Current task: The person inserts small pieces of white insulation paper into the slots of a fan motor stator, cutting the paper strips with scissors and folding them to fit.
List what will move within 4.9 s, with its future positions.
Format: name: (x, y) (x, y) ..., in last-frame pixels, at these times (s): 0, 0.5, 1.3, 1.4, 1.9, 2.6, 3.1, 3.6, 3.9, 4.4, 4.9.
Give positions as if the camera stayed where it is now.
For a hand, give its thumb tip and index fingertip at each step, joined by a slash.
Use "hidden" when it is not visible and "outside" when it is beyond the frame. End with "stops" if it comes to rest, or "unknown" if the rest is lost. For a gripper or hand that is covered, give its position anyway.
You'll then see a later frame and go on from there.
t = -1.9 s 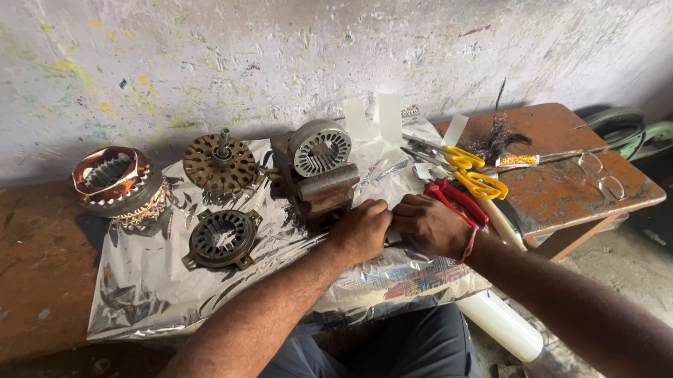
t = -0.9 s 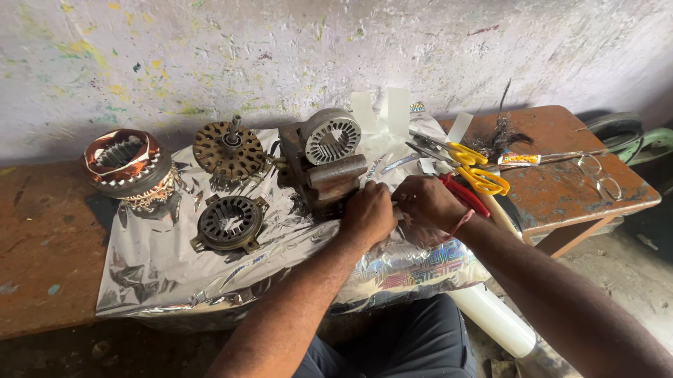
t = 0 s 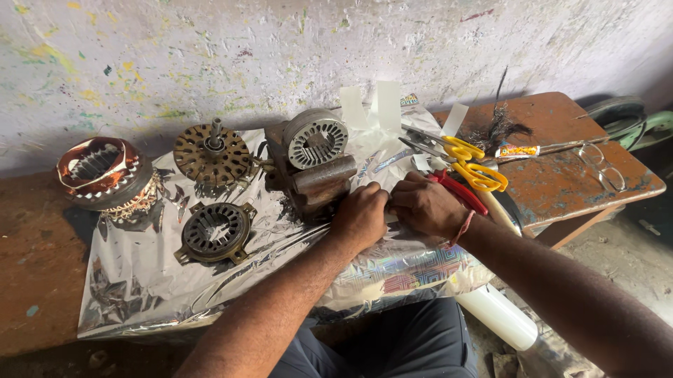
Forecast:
large yellow-handled scissors: (463, 168) (463, 168) (463, 168) (462, 167) (461, 163) (517, 223) (515, 202) (508, 228) (482, 238) (490, 241) (485, 233)
red-handled pliers: (454, 188) (454, 188) (454, 188) (454, 188) (454, 188) (431, 188) (452, 180) (474, 173) stops
wooden-handled hammer: (496, 210) (496, 210) (496, 210) (496, 210) (496, 210) (496, 210) (496, 177) (514, 187) stops
left hand: (378, 216)/(380, 207) (372, 224)/(377, 217) (426, 158)/(445, 142) (425, 168)/(438, 155) (387, 237)/(385, 232) (396, 223)/(391, 178) (394, 227)/(387, 188) (396, 221)/(385, 184) (388, 212)/(384, 185) (396, 215)/(386, 187) (389, 244)/(384, 189)
right hand: (396, 214)/(394, 211) (397, 226)/(396, 213) (426, 129)/(421, 99) (431, 122)/(438, 96) (430, 151)/(424, 147) (433, 185)/(436, 187) (436, 183)/(442, 174) (427, 194)/(438, 194) (410, 208)/(415, 213) (413, 202)/(415, 206) (405, 208)/(411, 212)

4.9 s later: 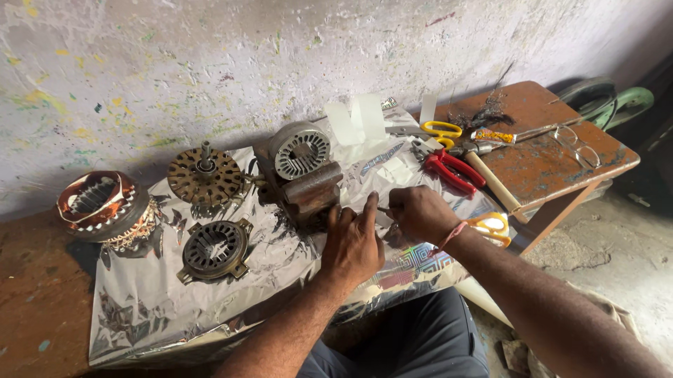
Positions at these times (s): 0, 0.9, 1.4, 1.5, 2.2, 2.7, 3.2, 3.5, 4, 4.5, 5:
large yellow-handled scissors: (468, 224) (459, 236) (457, 230) (456, 228) (460, 226) (467, 220) (460, 201) stops
small piece of white insulation paper: hidden hidden hidden hidden hidden hidden (385, 203) (379, 200) (301, 160) (293, 159) (297, 163)
left hand: (380, 244)/(368, 193) (380, 227)/(372, 198) (392, 239)/(361, 193) (386, 239)/(356, 193) (366, 228)/(377, 189) (370, 222)/(375, 192) (379, 216)/(379, 188) (379, 213)/(377, 194) (369, 220)/(372, 198) (373, 219)/(375, 212) (379, 224)/(367, 216)
right hand: (391, 208)/(398, 212) (392, 222)/(400, 215) (390, 231)/(388, 217) (390, 230)/(386, 216) (389, 227)/(395, 223) (398, 226)/(402, 221) (400, 191)/(403, 179) (390, 205)/(389, 200) (315, 189)/(303, 164) (313, 190)/(295, 166) (320, 177)/(300, 152)

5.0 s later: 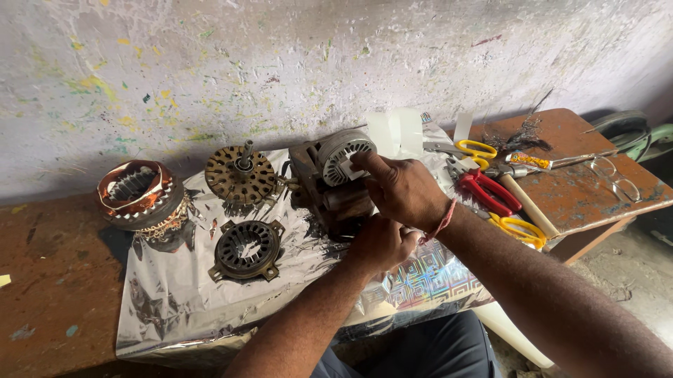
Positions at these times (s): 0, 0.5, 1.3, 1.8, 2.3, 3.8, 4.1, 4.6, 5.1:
large yellow-handled scissors: (496, 223) (496, 223) (496, 223) (496, 223) (496, 223) (490, 211) (490, 211) (515, 238) (509, 247)
small piece of white insulation paper: (350, 168) (343, 164) (428, 224) (417, 220) hidden hidden hidden hidden hidden
left hand: (418, 236)/(405, 227) (411, 236)/(405, 233) (420, 249)/(418, 248) (415, 230)/(410, 221) (415, 230)/(407, 219) (409, 239)/(412, 232) (427, 244)/(413, 235) stops
right hand: (370, 184)/(355, 158) (349, 175)/(344, 163) (436, 211)/(432, 208) (423, 221)/(422, 216) (424, 228)/(423, 222) (460, 208)/(459, 197) (466, 198)/(458, 191) (438, 224)/(445, 222) (433, 224)/(443, 225)

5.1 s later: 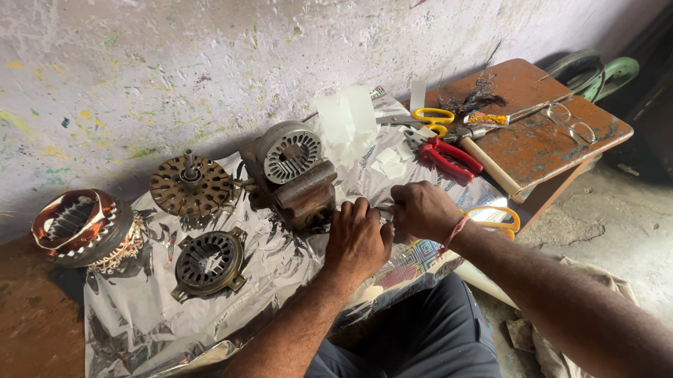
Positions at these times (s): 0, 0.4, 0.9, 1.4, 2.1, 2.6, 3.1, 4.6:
large yellow-handled scissors: (468, 218) (473, 221) (454, 211) (457, 213) (461, 201) stops
small piece of white insulation paper: hidden hidden hidden hidden (384, 205) (389, 204) (382, 196) (323, 170)
left hand: (389, 227)/(373, 224) (393, 228)/(373, 225) (395, 233)/(370, 204) (372, 224)/(379, 179) (373, 213)/(375, 187) (377, 205)/(380, 186) (374, 204)/(376, 196) (240, 128)/(245, 128)
right hand: (393, 207)/(403, 206) (400, 200)/(407, 204) (390, 222)/(383, 211) (390, 220)/(386, 211) (397, 229)/(395, 220) (408, 225)/(401, 215) (393, 195)/(389, 189) (318, 177)/(325, 165)

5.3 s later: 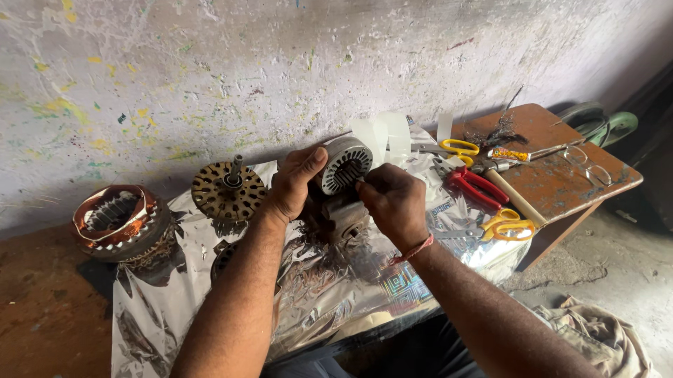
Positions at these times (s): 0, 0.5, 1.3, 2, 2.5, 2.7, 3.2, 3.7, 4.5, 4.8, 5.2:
left hand: (321, 152)/(346, 151) (320, 150)/(342, 149) (320, 150)/(343, 155) (318, 153)/(341, 154) (321, 154)/(342, 152) (321, 153)/(343, 153) (320, 152)/(343, 152) (317, 153)/(341, 149) (318, 154)/(340, 149) (320, 152)/(342, 152) (319, 155)/(327, 135)
right hand: (360, 183)/(365, 182) (362, 180)/(363, 181) (356, 189)/(364, 188) (357, 185)/(362, 182) (361, 183)/(365, 180) (357, 186)/(362, 185) (354, 190)/(361, 186) (358, 202)/(372, 186) (359, 191)/(365, 187) (360, 189)/(365, 186) (364, 185)/(363, 181)

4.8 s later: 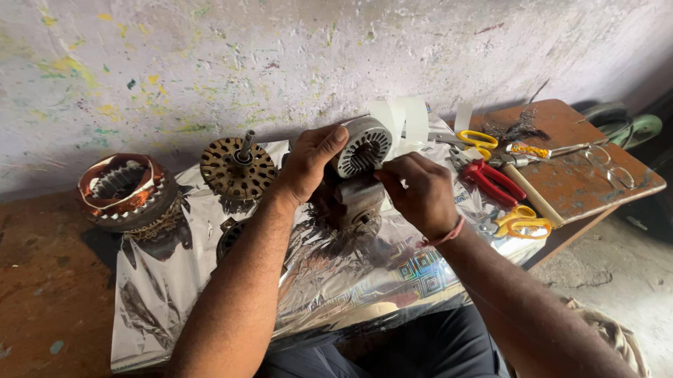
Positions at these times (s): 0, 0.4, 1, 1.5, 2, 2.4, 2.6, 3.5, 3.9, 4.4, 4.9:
yellow-handled scissors: (460, 140) (460, 140) (460, 140) (460, 140) (457, 134) (511, 102) (494, 130) (388, 207) (391, 208) stops
small piece of white insulation paper: (379, 167) (377, 160) (376, 159) (327, 127) (327, 138) (351, 127) (361, 126) (358, 138) stops
left hand: (342, 130)/(363, 132) (341, 133)/(349, 113) (336, 127)/(331, 109) (334, 134)/(338, 131) (339, 144)/(324, 156) (356, 136)/(345, 132) (365, 135)/(366, 121) (360, 144)/(360, 146) (361, 146)/(361, 148) stops
right hand: (380, 173)/(385, 169) (384, 168)/(383, 163) (389, 167)/(391, 168) (454, 94)/(457, 93) (479, 140)/(469, 133) (535, 133)/(542, 111) (513, 177)/(509, 135) (404, 271)/(386, 211) (412, 270)/(389, 214) (415, 268)/(393, 215) (414, 267)/(395, 217)

